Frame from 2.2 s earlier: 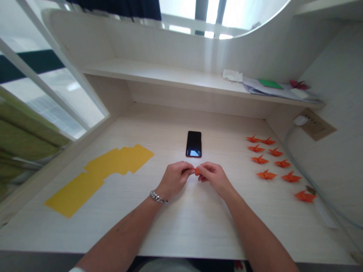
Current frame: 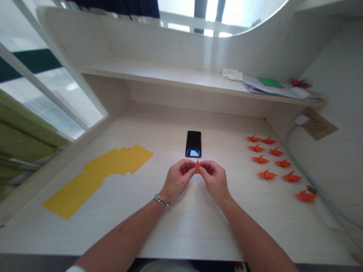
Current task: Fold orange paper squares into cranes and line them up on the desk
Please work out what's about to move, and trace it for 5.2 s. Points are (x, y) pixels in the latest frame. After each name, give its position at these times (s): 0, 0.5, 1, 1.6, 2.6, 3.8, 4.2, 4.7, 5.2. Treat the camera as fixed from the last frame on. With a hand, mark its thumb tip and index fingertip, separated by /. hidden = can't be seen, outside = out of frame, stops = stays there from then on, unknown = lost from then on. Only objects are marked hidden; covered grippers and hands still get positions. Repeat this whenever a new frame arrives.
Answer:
orange paper crane: (197, 167) (199, 169) (202, 175) (195, 166) (194, 169) stops
right hand: (199, 168)/(198, 164) (199, 168)/(202, 165) (199, 167)/(199, 168) (195, 170)/(197, 173) (196, 171)/(195, 171) (199, 169)/(198, 168) stops

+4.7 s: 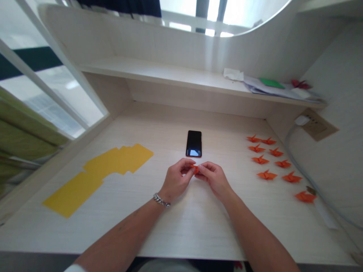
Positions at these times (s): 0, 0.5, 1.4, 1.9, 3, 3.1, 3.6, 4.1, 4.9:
orange paper crane: (196, 170) (197, 169) (197, 170) (197, 175) (197, 176) (198, 176) (197, 178) (196, 174) (198, 173)
left hand: (196, 170)/(196, 164) (196, 170)/(196, 164) (197, 168)/(198, 170) (199, 172)/(199, 176) (199, 175)/(196, 169) stops
right hand: (199, 167)/(198, 169) (200, 166)/(199, 169) (200, 170)/(199, 168) (200, 175)/(200, 175) (201, 176)/(199, 175) (202, 177)/(199, 175) (202, 175)/(199, 179) (199, 174)/(198, 172) (199, 173)/(200, 174)

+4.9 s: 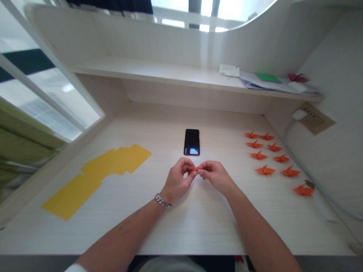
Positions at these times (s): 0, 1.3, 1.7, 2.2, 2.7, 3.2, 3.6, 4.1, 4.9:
left hand: (198, 173)/(193, 167) (198, 172)/(196, 166) (196, 169)/(193, 163) (194, 167)/(190, 160) (193, 167)/(189, 161) (195, 167)/(189, 162) stops

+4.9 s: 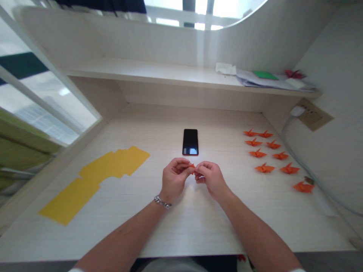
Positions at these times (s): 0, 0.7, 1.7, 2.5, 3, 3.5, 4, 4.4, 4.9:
left hand: (195, 169)/(188, 163) (192, 166)/(186, 160) (195, 170)/(191, 165) (193, 165)/(190, 165) (192, 166)/(191, 163) (194, 169)/(196, 168) (195, 169)/(194, 174) (196, 171)/(194, 177) (192, 165)/(191, 172)
right hand: (196, 169)/(196, 171) (193, 167)/(192, 167) (197, 165)/(197, 169) (198, 163)/(197, 166) (201, 160)/(203, 161) (199, 168)/(199, 167) (196, 169)/(197, 173) (197, 173)/(199, 178) (200, 166)/(200, 169)

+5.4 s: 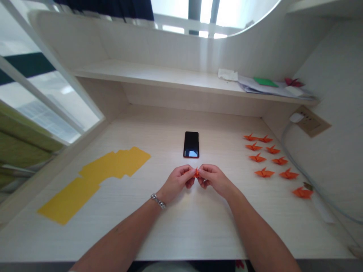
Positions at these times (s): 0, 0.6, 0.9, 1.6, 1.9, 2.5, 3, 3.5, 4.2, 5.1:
orange paper crane: (197, 173) (196, 169) (195, 170) (194, 167) (193, 161) (195, 165) (194, 164) (195, 160) (202, 159) (278, 188)
left hand: (196, 171)/(194, 180) (192, 167)/(193, 174) (191, 168)/(190, 177) (189, 166)/(189, 172) (190, 165)/(189, 171) (187, 163)/(187, 170) (180, 161)/(179, 173) (188, 162)/(187, 168) (186, 161)/(185, 168) (202, 186)/(196, 189)
right hand: (198, 171)/(200, 177) (201, 167)/(199, 172) (201, 166)/(199, 174) (206, 162)/(204, 174) (211, 158)/(207, 171) (202, 161)/(201, 166) (202, 161)/(200, 166) (208, 158)/(206, 167) (206, 161)/(204, 162) (287, 194)/(284, 192)

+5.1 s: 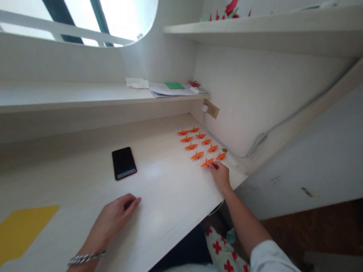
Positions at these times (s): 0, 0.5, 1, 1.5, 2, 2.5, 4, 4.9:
yellow paper square: (14, 236) (14, 236) (14, 236) (14, 236) (14, 236) outside outside (138, 207)
left hand: (141, 201)/(138, 208) (138, 202)/(136, 205) (137, 203)/(136, 206) (131, 204)/(131, 207) (19, 244)/(15, 242) (7, 248)/(5, 246) outside (120, 215)/(112, 209)
right hand: (211, 165)/(211, 164) (210, 167)/(209, 165) (210, 168)/(210, 166) (207, 171)/(208, 168) (158, 182)/(159, 182) (159, 185)/(159, 184) (158, 185)/(159, 184) (147, 198)/(152, 196)

